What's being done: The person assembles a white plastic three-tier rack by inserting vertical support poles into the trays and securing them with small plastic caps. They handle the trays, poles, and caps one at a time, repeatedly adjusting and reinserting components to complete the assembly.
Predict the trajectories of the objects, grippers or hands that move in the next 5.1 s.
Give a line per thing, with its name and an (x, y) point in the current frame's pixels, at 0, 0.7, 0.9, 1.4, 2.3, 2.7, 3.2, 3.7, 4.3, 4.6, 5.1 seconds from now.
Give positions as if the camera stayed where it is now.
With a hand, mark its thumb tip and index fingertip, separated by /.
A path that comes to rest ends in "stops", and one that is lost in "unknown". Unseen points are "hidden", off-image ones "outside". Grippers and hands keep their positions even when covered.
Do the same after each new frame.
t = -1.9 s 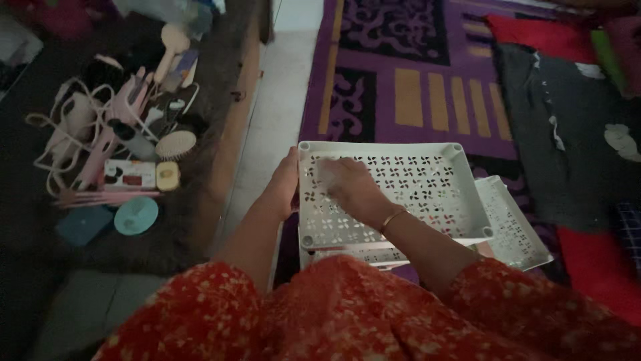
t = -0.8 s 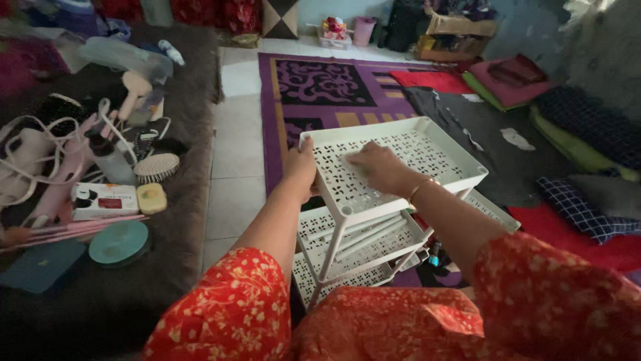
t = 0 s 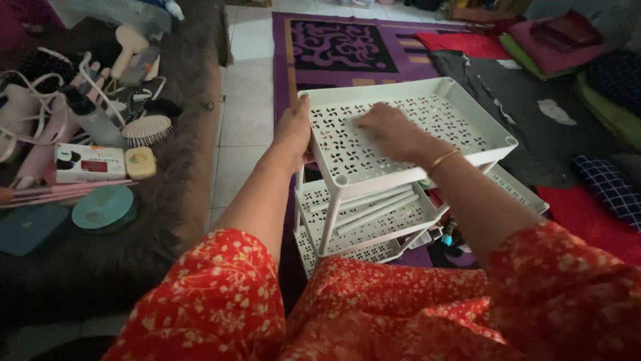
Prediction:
white plastic tiered rack: (391, 165) (393, 169) (391, 168) (388, 170) (392, 171) (403, 172) (396, 172) (395, 172) (394, 172) (395, 171) (398, 165)
small beige wiping cloth: (361, 126) (319, 130) (327, 143) (416, 128) (399, 133) (409, 133) stops
left hand: (304, 97)/(316, 110) (302, 98)/(316, 113) (302, 98)/(317, 113) (303, 100)/(315, 113) (293, 110)/(310, 126) (331, 209)/(346, 182) (340, 192)/(355, 184) (335, 191)/(346, 199) (335, 197)/(356, 195) (328, 191)/(346, 198) (313, 162)/(318, 168)
right hand: (362, 134)/(350, 125) (326, 137)/(309, 118) (337, 153)/(317, 145) (416, 129)/(408, 124) (411, 133)/(398, 117) (360, 196)/(344, 159) (352, 189)/(349, 169) (352, 193)/(349, 176) (348, 198)/(348, 187) (336, 196)/(345, 181) (331, 187)/(358, 193)

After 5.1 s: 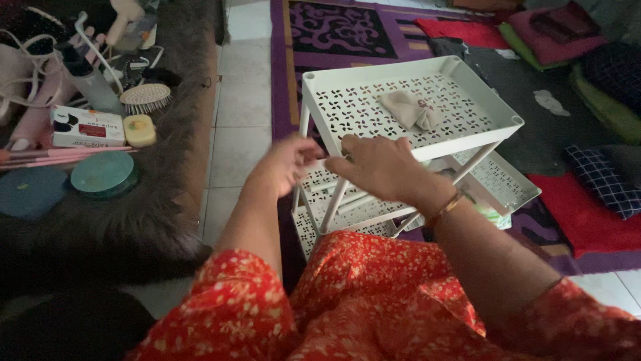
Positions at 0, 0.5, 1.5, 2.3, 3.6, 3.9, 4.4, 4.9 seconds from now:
white plastic tiered rack: (399, 140) (397, 137) (395, 134) (353, 132) (344, 135) (339, 137) (320, 140) (313, 128)
left hand: (312, 140)/(316, 147) (309, 97)/(309, 81) (295, 79)/(299, 93) (276, 70)/(274, 68) (454, 145)/(433, 134) (444, 158)/(432, 138) (448, 103)/(430, 105) (447, 112)/(437, 113)
right hand: (331, 161)/(358, 169) (327, 78)/(304, 66) (344, 72)/(339, 51) (465, 121)/(456, 135) (426, 198)/(421, 189) (434, 176)/(430, 170) (407, 142)/(397, 140) (404, 151)/(397, 146)

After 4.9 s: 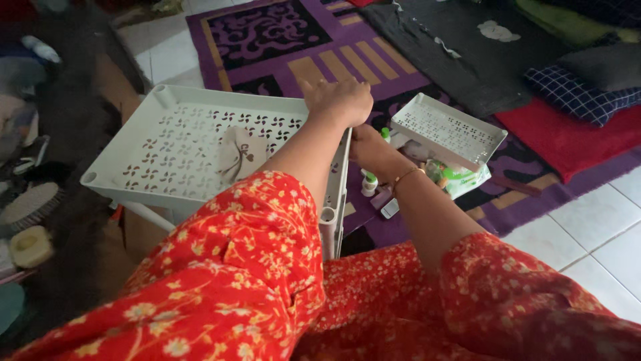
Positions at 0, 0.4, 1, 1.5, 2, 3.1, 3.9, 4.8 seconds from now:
white plastic tiered rack: (225, 160) (229, 161) (249, 179) (252, 171) (270, 140) (302, 162) (309, 145) (308, 149)
small beige wiping cloth: (241, 153) (241, 153) (241, 153) (241, 153) (241, 153) (238, 134) (261, 111) (286, 125)
left hand: (361, 90)/(356, 92) (366, 74)/(355, 77) (232, 83)/(196, 50) (132, 160)/(139, 160) (172, 146)/(171, 144) (202, 155)/(221, 160) (178, 104)/(176, 95) (179, 110)/(177, 100)
right hand: (336, 146)/(330, 142) (337, 143)/(333, 127) (366, 157)/(345, 153) (348, 167)/(332, 150) (372, 90)/(369, 73) (289, 125)/(289, 114) (287, 93)/(290, 78) (329, 114)/(325, 102)

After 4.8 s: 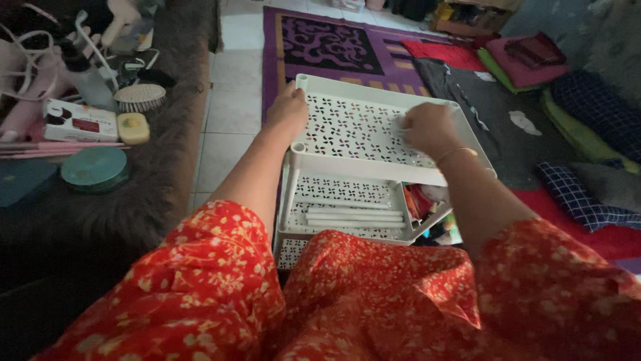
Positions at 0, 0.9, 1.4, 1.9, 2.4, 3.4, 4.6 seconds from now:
small beige wiping cloth: (403, 128) (358, 154) (416, 154) (333, 143) (310, 102) (336, 122) (105, 154)
left hand: (298, 89)/(292, 82) (301, 92)/(295, 84) (296, 91)/(291, 85) (297, 93)/(298, 88) (289, 81)/(291, 82) (291, 88)/(292, 102) (223, 76)/(204, 76)
right hand: (408, 137)/(407, 128) (374, 156)/(371, 154) (426, 161)/(428, 153) (351, 153)/(346, 141) (314, 108)/(312, 101) (335, 121)/(338, 117) (344, 214)/(342, 210)

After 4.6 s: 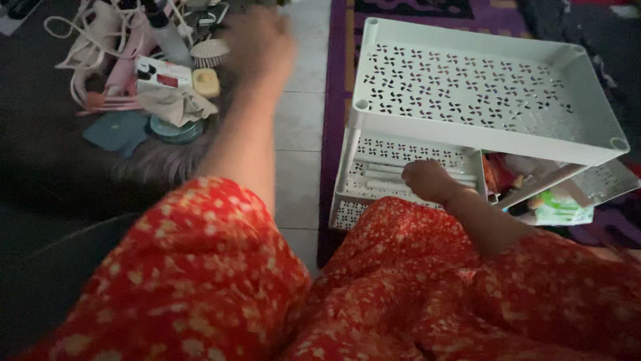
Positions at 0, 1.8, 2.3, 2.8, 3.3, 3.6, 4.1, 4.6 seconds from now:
white plastic tiered rack: (466, 115) (438, 121) (444, 137) (435, 128) (437, 124) (453, 122) (438, 127) (437, 130)
white plastic support pole: (416, 172) outside outside outside outside outside outside outside
left hand: (283, 25)/(263, 26) (369, 73)/(373, 35) (368, 85)/(367, 44) (369, 76)/(362, 62) (361, 58)/(349, 51) (370, 49)/(358, 53) (366, 77)/(351, 78) (364, 82)/(353, 93)
right hand: (408, 183)/(405, 179) outside outside outside outside outside outside outside

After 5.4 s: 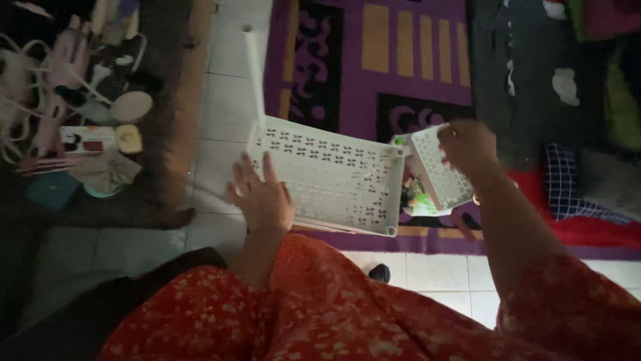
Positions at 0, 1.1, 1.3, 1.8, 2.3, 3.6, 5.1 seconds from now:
white plastic tiered rack: (325, 178) (312, 149) (319, 139) (304, 127) (309, 144) (301, 185) (301, 185)
bunch of white plastic poles: hidden hidden hidden hidden (286, 203) (318, 188) (312, 186)
left hand: (284, 184)/(265, 155) (259, 200)/(257, 203) (288, 203)/(283, 203) (298, 196)/(292, 193) (278, 212)/(272, 209) (297, 184)/(304, 162) (310, 184)/(310, 175)
right hand: (441, 151)/(442, 142) (346, 155)/(346, 124) (333, 161)/(321, 139) (334, 151)/(320, 139) (331, 174)/(316, 154) (367, 208)/(362, 179) (447, 156)/(442, 159)

